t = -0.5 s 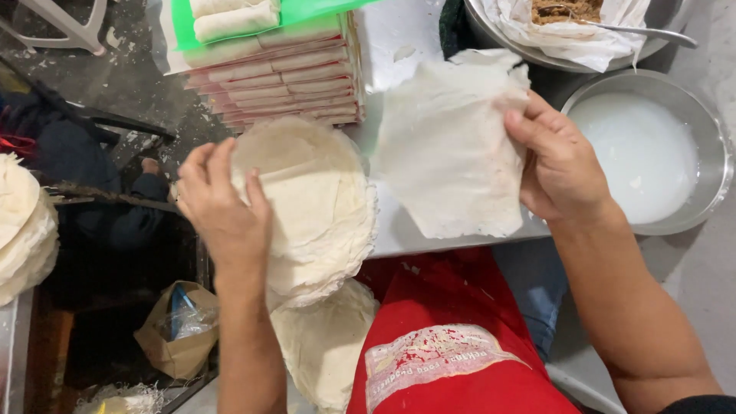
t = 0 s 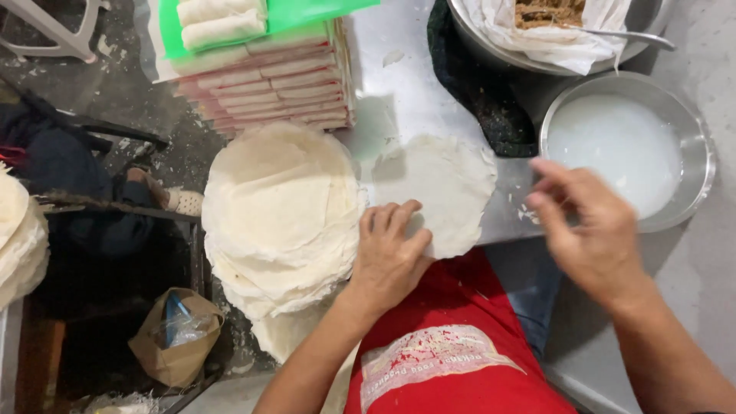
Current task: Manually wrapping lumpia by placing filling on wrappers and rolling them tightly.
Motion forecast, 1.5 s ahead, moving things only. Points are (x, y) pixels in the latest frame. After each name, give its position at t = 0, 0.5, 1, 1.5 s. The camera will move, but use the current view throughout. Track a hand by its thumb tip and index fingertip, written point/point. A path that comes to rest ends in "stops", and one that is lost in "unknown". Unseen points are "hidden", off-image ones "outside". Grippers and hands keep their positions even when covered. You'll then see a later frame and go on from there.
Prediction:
left hand: (425, 252)/(420, 240) (424, 243)/(426, 252) stops
right hand: (533, 197)/(537, 159) (421, 199)/(429, 143) (386, 202)/(392, 156) (589, 37)/(569, 24)

